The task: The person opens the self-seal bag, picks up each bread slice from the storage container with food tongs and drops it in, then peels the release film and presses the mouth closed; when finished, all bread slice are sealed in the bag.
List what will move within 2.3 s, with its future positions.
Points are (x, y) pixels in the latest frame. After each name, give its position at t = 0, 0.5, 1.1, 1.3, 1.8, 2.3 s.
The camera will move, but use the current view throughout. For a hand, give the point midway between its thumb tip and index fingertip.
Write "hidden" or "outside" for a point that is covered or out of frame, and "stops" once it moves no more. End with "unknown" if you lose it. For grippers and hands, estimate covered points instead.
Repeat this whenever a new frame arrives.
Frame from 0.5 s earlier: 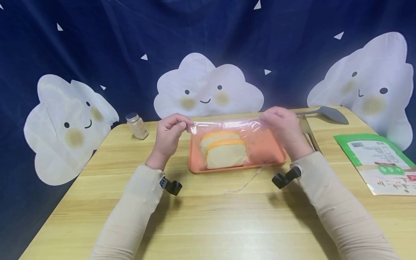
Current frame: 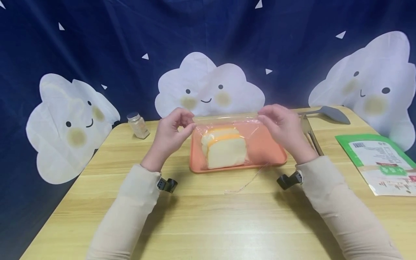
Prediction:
clear self-seal bag with bread slices: (227, 143) (206, 144) (158, 157) (156, 159) (168, 160) hidden
left hand: (192, 121) (166, 115) (119, 124) (125, 124) (149, 132) unknown
right hand: (259, 114) (242, 114) (187, 132) (183, 133) (193, 133) unknown

